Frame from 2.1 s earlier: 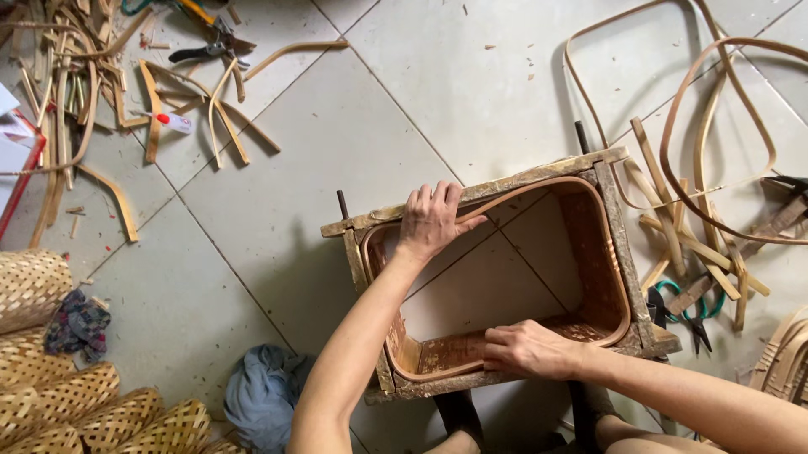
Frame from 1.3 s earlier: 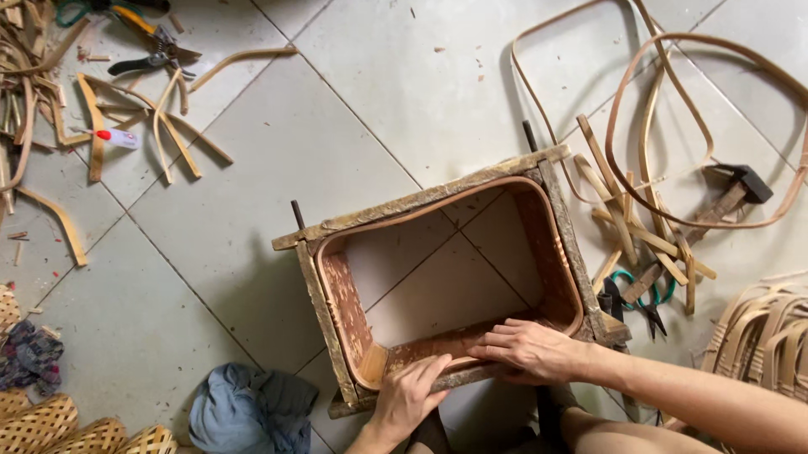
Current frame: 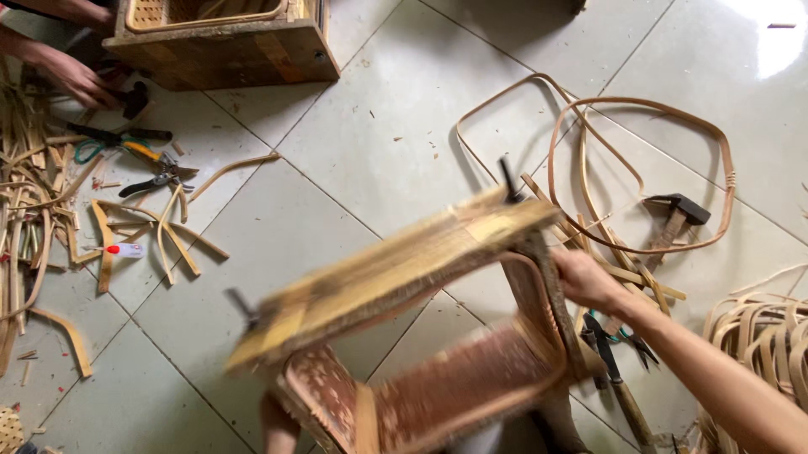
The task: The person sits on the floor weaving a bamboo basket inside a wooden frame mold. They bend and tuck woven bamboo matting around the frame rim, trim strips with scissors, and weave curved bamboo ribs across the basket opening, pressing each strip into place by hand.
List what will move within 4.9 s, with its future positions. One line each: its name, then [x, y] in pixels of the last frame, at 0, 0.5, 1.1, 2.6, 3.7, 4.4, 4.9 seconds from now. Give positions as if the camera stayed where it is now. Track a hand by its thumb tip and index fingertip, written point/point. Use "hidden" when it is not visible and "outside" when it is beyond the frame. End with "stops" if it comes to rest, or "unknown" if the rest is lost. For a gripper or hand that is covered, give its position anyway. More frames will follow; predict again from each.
wooden frame mold: [410, 330] [412, 312] [416, 314] [435, 302] [422, 314] [423, 299] [411, 297]
bamboo rim hoop: [423, 359] [421, 332] [424, 318] [432, 312] [432, 318] [431, 316] [422, 311]
bamboo rim hoop with binding: [641, 174] [641, 174] [644, 179] [432, 283] [428, 306] [430, 291] [420, 284]
left hand: [289, 377]/[296, 369] [284, 345]/[283, 340] [276, 346]/[269, 339] [393, 432]/[375, 415] [405, 443]/[378, 429] [404, 427]/[380, 413] [405, 420]/[378, 405]
right hand: [540, 281]/[534, 270] [535, 272]/[525, 257] [617, 242]/[620, 233] [466, 402]/[451, 388] [543, 341]/[543, 297] [556, 369]/[540, 345] [544, 350]/[547, 338]

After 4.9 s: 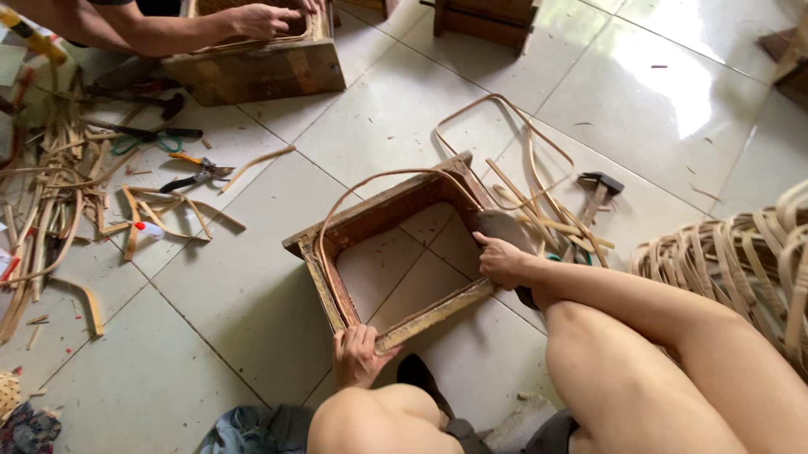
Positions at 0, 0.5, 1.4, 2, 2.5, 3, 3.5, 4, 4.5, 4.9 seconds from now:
wooden frame mold: [398, 259] [403, 261] [412, 263] [405, 262] [402, 260] [402, 260] [405, 255] [412, 250] stops
bamboo rim hoop with binding: [404, 255] [395, 238] [398, 244] [397, 240] [397, 240] [397, 251] [398, 237] [401, 227] stops
left hand: [396, 339]/[373, 327] [404, 353]/[376, 345] [320, 270]/[308, 277] [382, 225]/[380, 223] [382, 236]/[376, 233] [395, 222]/[385, 217] [395, 222]/[380, 204] [409, 213]/[385, 205] [408, 212]/[385, 204] [410, 289]/[396, 260]
right hand: [505, 282]/[507, 274] [437, 197]/[428, 187] [390, 225]/[369, 217] [423, 197]/[404, 182] [452, 185]/[425, 165] [547, 204]/[535, 196] [505, 303]/[484, 284] [393, 371]/[360, 347] [414, 324]/[417, 323] [447, 317]/[439, 311]

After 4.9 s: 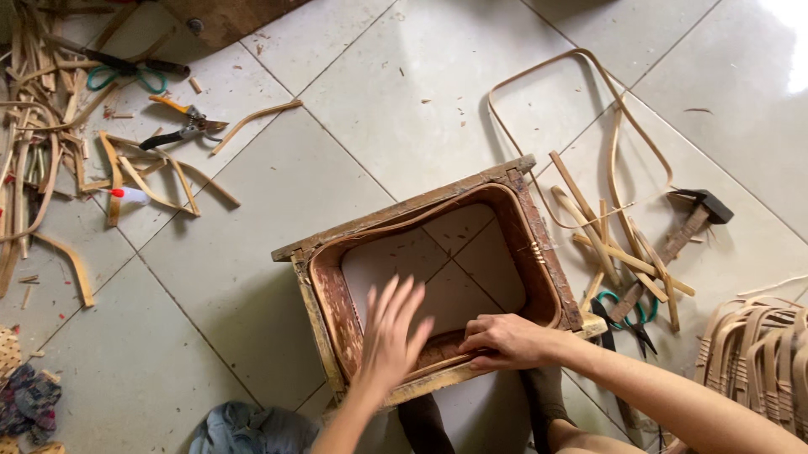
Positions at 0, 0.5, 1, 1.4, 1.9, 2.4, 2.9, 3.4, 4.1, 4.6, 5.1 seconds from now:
wooden frame mold: [436, 288] [440, 285] [434, 285] [436, 282] [404, 254] [361, 270] [381, 255] [447, 291] stops
bamboo rim hoop with binding: [436, 285] [435, 285] [433, 286] [434, 283] [402, 255] [366, 266] [387, 256] [448, 292] stops
woven bamboo mat sleeve: hidden hidden hidden hidden outside outside hidden [313, 291] [442, 266] stops
left hand: [431, 320]/[418, 283] [332, 315]/[313, 296] [424, 230]/[395, 186] [433, 209]/[404, 197] [309, 317]/[256, 304] outside outside [337, 391]/[358, 365] [385, 269]/[381, 228] [386, 241]/[381, 218] [376, 247]/[375, 225]
right hand: [471, 367]/[462, 351] [444, 360]/[446, 352] [445, 358]/[451, 351] [445, 358]/[447, 350] [464, 315]/[439, 289] [440, 300]/[418, 271] [449, 304]/[422, 272] [648, 199]/[663, 171] [430, 210]/[440, 207] [428, 251]/[436, 229] [422, 237]/[427, 232]

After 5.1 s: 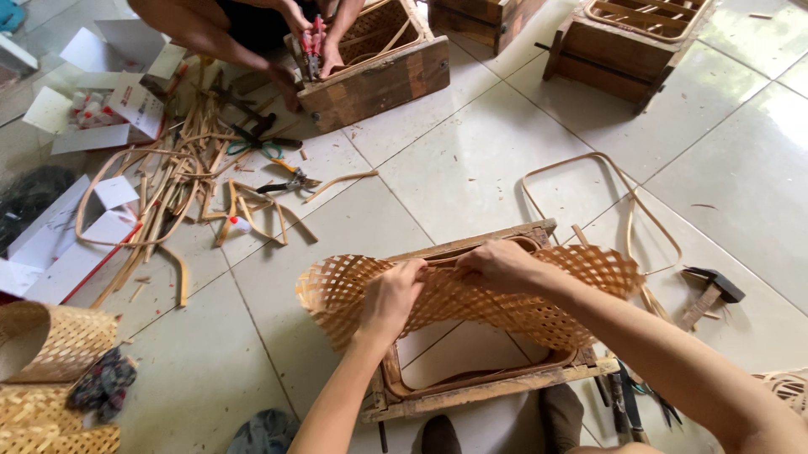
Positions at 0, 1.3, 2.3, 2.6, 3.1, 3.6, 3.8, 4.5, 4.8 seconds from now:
woven bamboo mat sleeve: [470, 298] [476, 325] [473, 323] [468, 323] [463, 319] [459, 322] [458, 329] [479, 326] [474, 331]
left hand: [421, 281]/[423, 264] [385, 320]/[379, 304] [440, 317]/[446, 303] [442, 320]/[447, 311] [458, 317]/[461, 310] [459, 318]/[461, 307] [483, 342]/[480, 320] [396, 295]/[384, 257] [513, 426]/[500, 366]
right hand: [458, 278]/[462, 277] [485, 313]/[478, 313] [458, 320]/[460, 319] [534, 297]/[533, 268] [545, 320]/[537, 297] [549, 324]/[543, 312] [543, 318]/[543, 302] [538, 265]/[531, 227] [533, 250]/[523, 224]

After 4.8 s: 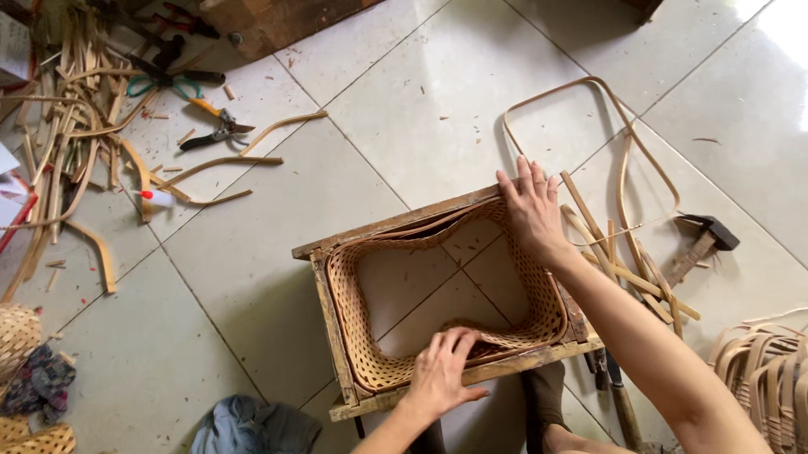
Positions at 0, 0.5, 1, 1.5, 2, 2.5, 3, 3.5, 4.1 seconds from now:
wooden frame mold: [444, 300] [446, 290] [440, 295] [449, 295] [433, 303] [435, 303] [434, 308] stops
bamboo rim hoop with binding: [444, 296] [446, 289] [440, 295] [449, 295] [433, 303] [439, 302] [437, 306] [428, 308] [432, 312]
woven bamboo mat sleeve: [444, 298] [445, 293] [440, 295] [446, 296] [433, 305] [436, 306] [439, 308] [429, 309] [432, 314]
green-handled scissors: [639, 337] [639, 337] [639, 337] [639, 337] [639, 337] [639, 337] [639, 337] [639, 337] [654, 359]
left hand: [486, 395]/[473, 333] [477, 381]/[476, 350] [433, 244]/[416, 199] [440, 234]/[413, 212] [433, 233]/[412, 218] [468, 350]/[457, 320] [460, 379]/[462, 369] [457, 390]/[463, 368] [475, 381]/[479, 366]
right hand: [510, 200]/[498, 171] [462, 352]/[448, 346] [433, 254]/[434, 253] [436, 227]/[436, 214] [420, 280]/[411, 260] [450, 369]/[444, 364] [556, 279]/[542, 266] [640, 342]/[642, 335] [639, 382]/[657, 370]

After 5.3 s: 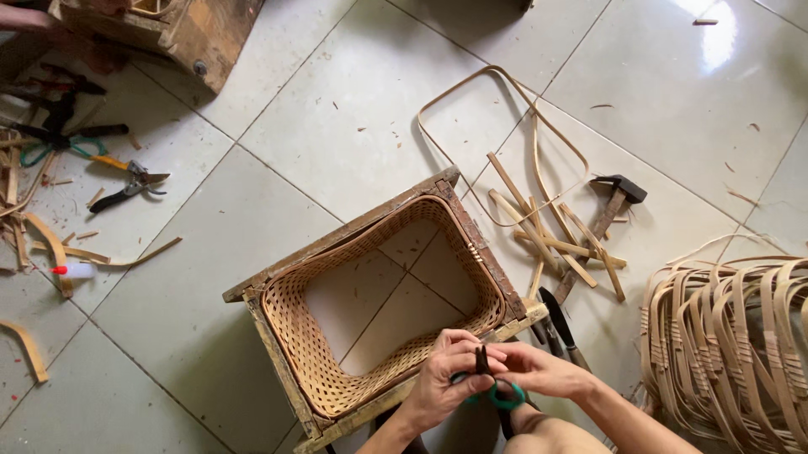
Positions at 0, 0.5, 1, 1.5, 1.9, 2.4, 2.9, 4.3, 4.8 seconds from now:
green-handled scissors: [487, 382] [507, 325] [508, 330] [503, 330] [499, 330] [499, 326] [503, 330] [470, 329] [472, 334]
left hand: [493, 384]/[498, 370] [443, 349]/[440, 326] [436, 342]/[440, 339] [435, 337]/[437, 336] [434, 336]/[437, 336] [434, 335]/[437, 336] [433, 335]/[435, 337] [413, 358]/[418, 348] [399, 374]/[402, 356]
right hand: [491, 377]/[477, 372] [512, 340]/[514, 307] [517, 346]/[511, 307] [517, 347]/[509, 308] [505, 349]/[500, 314] [511, 342]/[505, 317] [508, 337]/[504, 318] [483, 353]/[477, 318] [483, 353]/[477, 322]

